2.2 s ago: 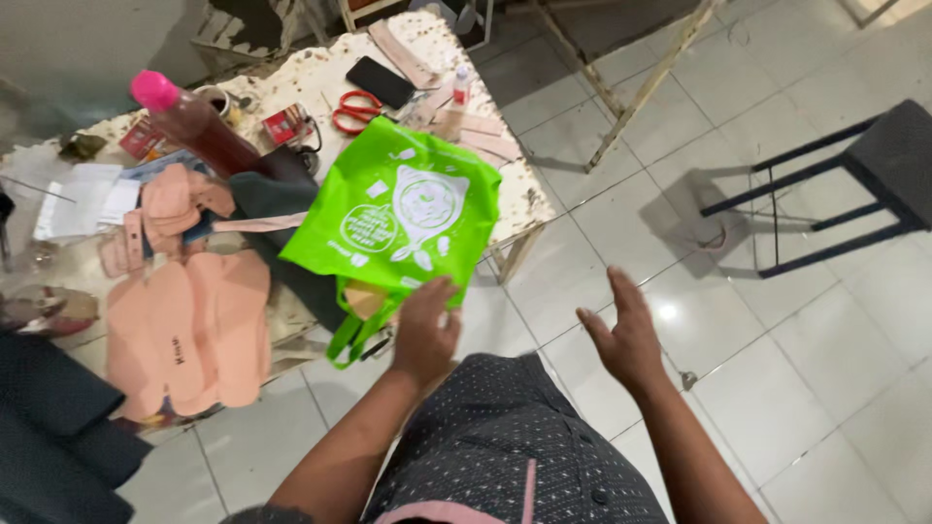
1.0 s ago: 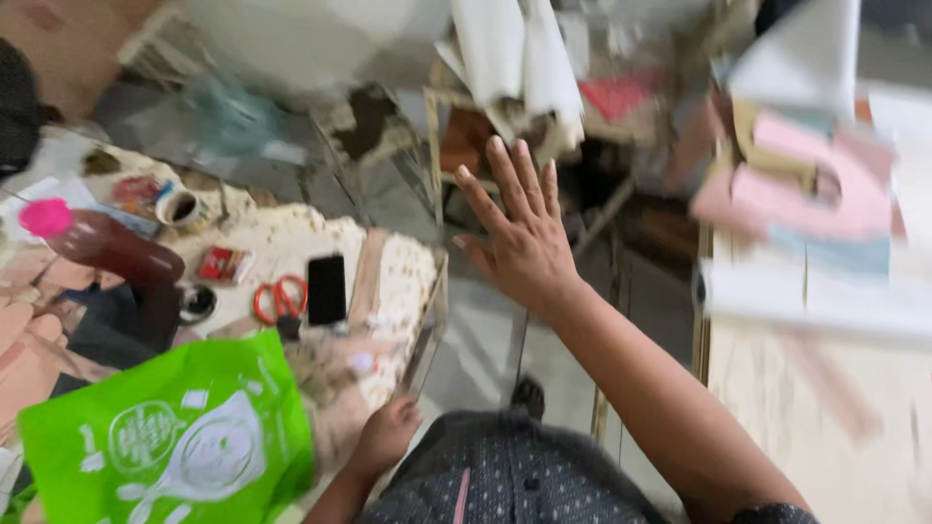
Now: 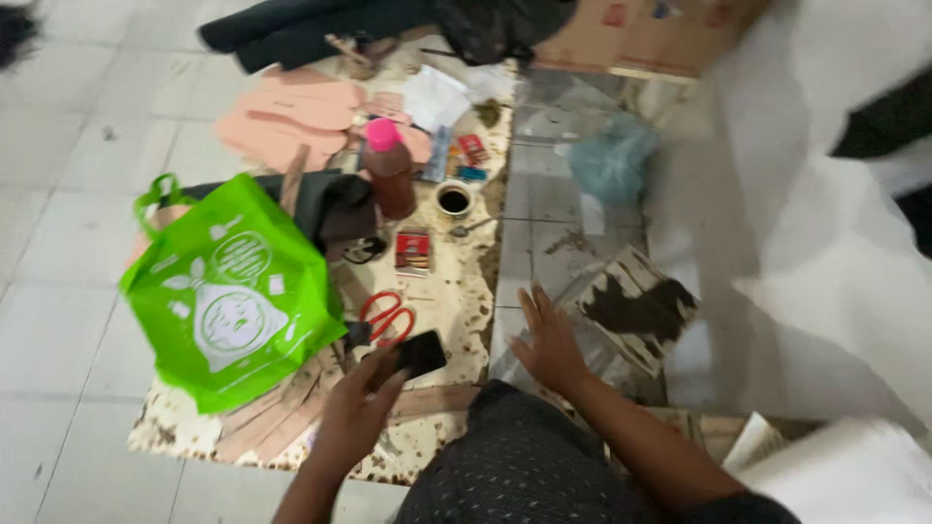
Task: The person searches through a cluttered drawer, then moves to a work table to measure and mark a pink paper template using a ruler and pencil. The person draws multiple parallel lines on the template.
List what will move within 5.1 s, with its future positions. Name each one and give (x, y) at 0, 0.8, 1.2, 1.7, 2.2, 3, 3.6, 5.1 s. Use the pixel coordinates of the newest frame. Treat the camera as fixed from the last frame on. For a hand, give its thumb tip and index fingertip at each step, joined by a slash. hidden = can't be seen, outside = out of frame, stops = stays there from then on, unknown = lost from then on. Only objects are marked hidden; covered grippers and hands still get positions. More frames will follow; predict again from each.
wooden drawer with crockery and clutter: hidden hidden hidden (515, 130) (523, 138) (553, 126) stops
clear plastic bag with white wrapper: hidden hidden hidden (513, 99) (513, 99) (558, 111) (554, 80) (572, 93)
left hand: (399, 383)/(393, 357) (531, 181)/(518, 167) (511, 177)/(506, 172) (511, 153)/(500, 152) stops
right hand: (514, 341)/(524, 293) (511, 175)/(494, 160) (503, 176)/(493, 160) (513, 159)/(508, 141) (534, 161)/(527, 147) (556, 156)/(539, 144) (541, 96)/(529, 97) (520, 168)/(516, 168)

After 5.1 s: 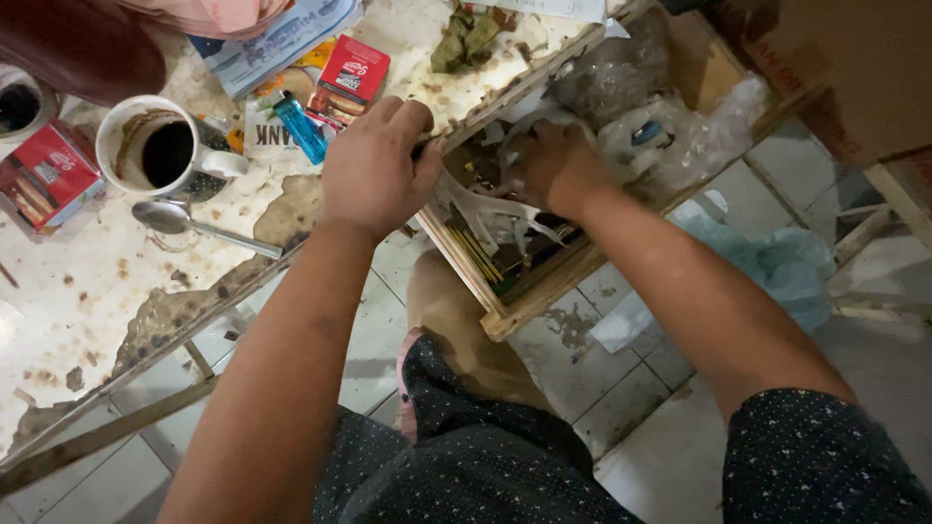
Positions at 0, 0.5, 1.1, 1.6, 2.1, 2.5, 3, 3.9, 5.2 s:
small white bowl: (536, 146) (562, 265) stops
clear plastic bag with white wrapper: (677, 138) (677, 138) (677, 138) (640, 125) (620, 149) (569, 144) (639, 253) stops
right hand: (522, 189)/(523, 181) (481, 195)/(477, 186) (550, 133)/(560, 106) (537, 153)/(543, 110) (563, 133)/(591, 104) (495, 132)/(513, 101) (608, 47)/(640, 44) (448, 142)/(482, 100) (504, 32)/(514, 15)

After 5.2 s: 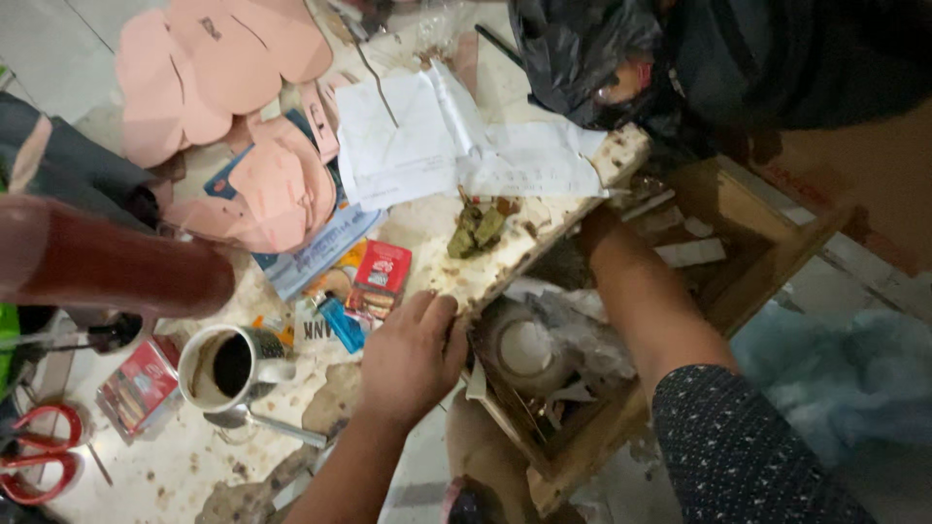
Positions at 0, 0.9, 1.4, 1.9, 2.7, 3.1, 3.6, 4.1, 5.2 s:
white dish wrapped in clear plastic: hidden (595, 289) (627, 259) (632, 270) stops
left hand: (463, 324)/(450, 318) (454, 318)/(442, 308) (454, 318)/(441, 311) (455, 317)/(440, 311) (451, 318)/(432, 311) (450, 317)/(432, 310) (450, 317)/(431, 313) (451, 317)/(433, 311) (453, 323)/(443, 313)
right hand: (519, 179)/(527, 161) (582, 262)/(590, 221) (549, 273)/(551, 258) (521, 299)/(504, 261) (503, 270)/(500, 243) (506, 286)/(504, 260) (503, 279)/(488, 252) (521, 299)/(511, 288) (547, 273)/(516, 249)

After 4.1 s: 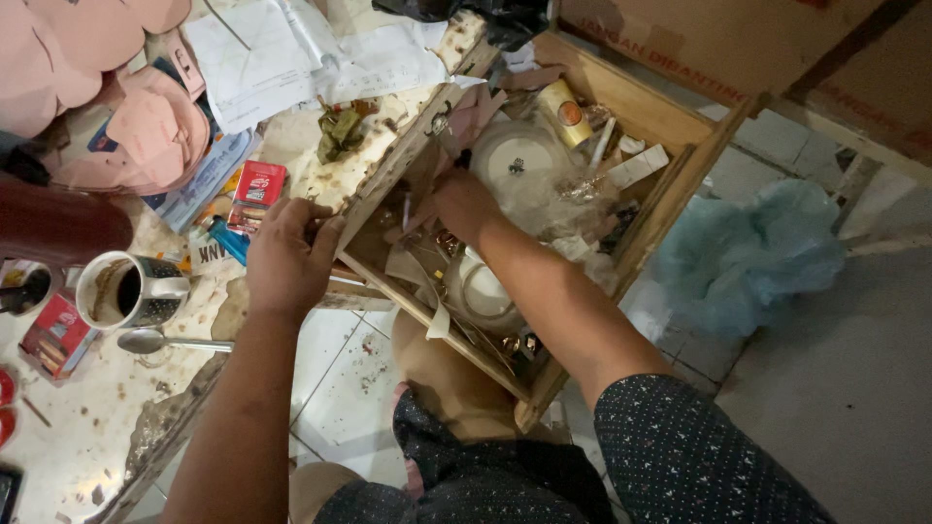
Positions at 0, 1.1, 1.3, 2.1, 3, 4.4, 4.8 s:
clear plastic bag with white wrapper: (580, 250) (580, 250) (580, 250) (554, 268) (550, 231) (518, 246) (402, 178)
white dish wrapped in clear plastic: (518, 164) (518, 164) (523, 158) (422, 175) stops
right hand: (430, 217)/(421, 209) (450, 187)/(418, 171) (454, 169)/(431, 147) (559, 248)/(576, 181) (567, 301)/(582, 305) (538, 238)/(548, 244) (648, 271)/(664, 299)

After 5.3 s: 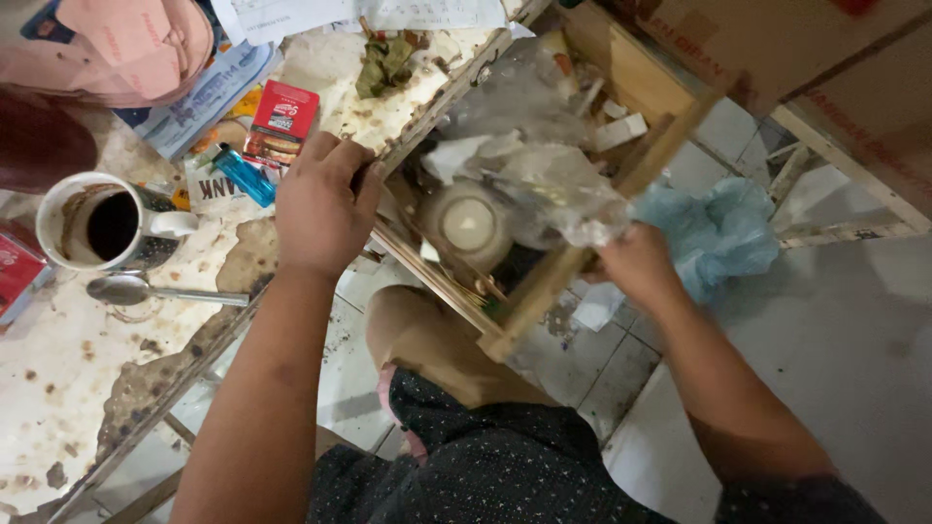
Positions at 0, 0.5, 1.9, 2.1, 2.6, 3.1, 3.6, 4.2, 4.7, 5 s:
wooden drawer with crockery and clutter: (532, 175) (480, 131) (454, 135) stops
crumpled translucent plastic bag: hidden hidden (495, 257) (495, 257) (519, 225) (540, 214) (528, 201) (540, 209) (539, 221) (576, 190)
left hand: (377, 175)/(368, 163) (393, 185)/(369, 167) (381, 195)/(366, 149) (384, 193)/(366, 150) stops
right hand: (591, 230)/(584, 240) (488, 161)/(479, 140) (585, 250)/(588, 244) (576, 246)/(578, 240) (522, 229)/(497, 224) (575, 188)/(566, 176) (545, 189)/(549, 171) (542, 196)/(536, 181) (480, 279)/(464, 239) (517, 233)/(511, 204)

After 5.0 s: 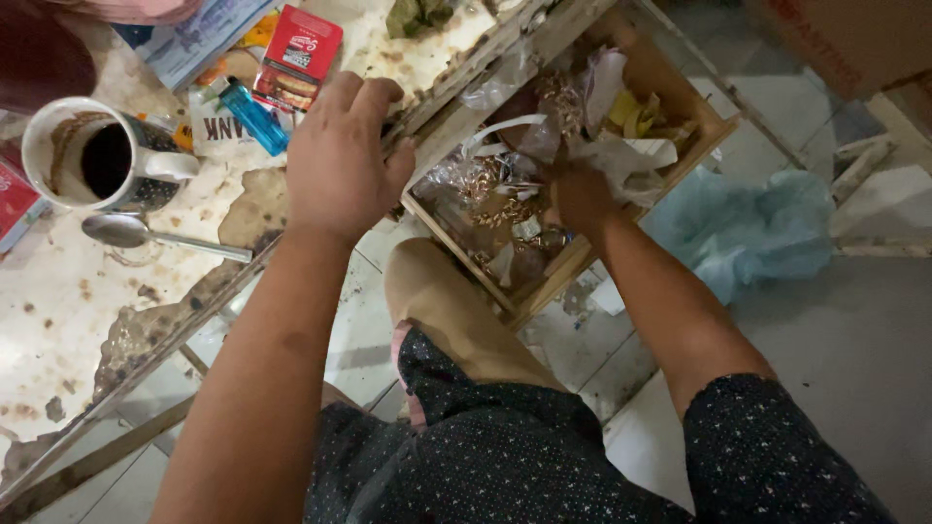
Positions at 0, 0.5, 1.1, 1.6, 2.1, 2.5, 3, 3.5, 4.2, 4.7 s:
crumpled translucent plastic bag: (619, 167) (602, 197) (602, 197) (602, 197) (602, 197) (602, 197) (602, 197) (602, 197) (602, 197) hidden
clear bag of gold rings: (466, 178) (466, 178) (475, 172) (488, 139) (484, 156) (473, 190) stops
bag of gold chain: (561, 105) (561, 105) (561, 105) (561, 105) (561, 105) (553, 95) (539, 146) stops
left hand: (408, 145)/(390, 99) (402, 146)/(390, 102) (401, 144)/(389, 103) (399, 145)/(388, 102) (401, 144)/(388, 102) (404, 142)/(388, 99) (400, 140)/(387, 98) (371, 142)/(362, 108) (366, 157)/(350, 98) (390, 143)/(378, 102)
right hand: (546, 206)/(544, 174) (478, 238)/(466, 227) (442, 220)/(423, 212) (477, 145)/(490, 107) (473, 178)/(464, 170) (480, 153)/(496, 103) (501, 214)/(513, 171) (517, 234)/(516, 212) (514, 240)/(514, 210) (550, 189)/(613, 165)

